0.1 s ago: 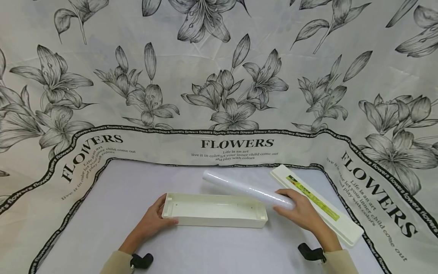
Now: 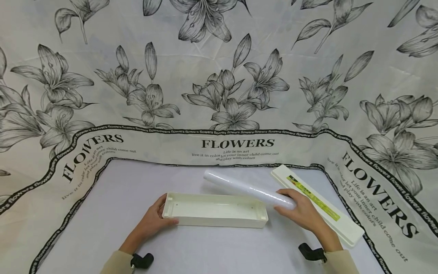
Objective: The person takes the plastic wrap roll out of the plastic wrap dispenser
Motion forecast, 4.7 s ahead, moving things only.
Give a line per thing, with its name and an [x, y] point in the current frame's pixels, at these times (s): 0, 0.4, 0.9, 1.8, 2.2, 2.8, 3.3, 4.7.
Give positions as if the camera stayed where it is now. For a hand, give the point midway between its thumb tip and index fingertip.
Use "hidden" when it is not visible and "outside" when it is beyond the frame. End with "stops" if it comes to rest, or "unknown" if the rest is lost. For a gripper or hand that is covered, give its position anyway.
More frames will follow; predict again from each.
plastic wrap roll: [250, 189] [255, 187] [263, 188] [275, 192] [278, 192] [279, 193] [281, 195] [288, 200]
right hand: [282, 199] [287, 197] [292, 199] [304, 204] [306, 204] [306, 206] [309, 210] [315, 216]

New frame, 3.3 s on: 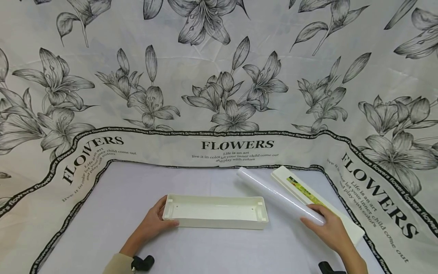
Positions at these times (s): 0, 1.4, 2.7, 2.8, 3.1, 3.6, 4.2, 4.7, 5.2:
plastic wrap roll: [281, 196] [288, 201] [293, 208] [293, 208] [293, 210] stops
right hand: [309, 211] [315, 217] [320, 225] [320, 225] [320, 227] [320, 228] stops

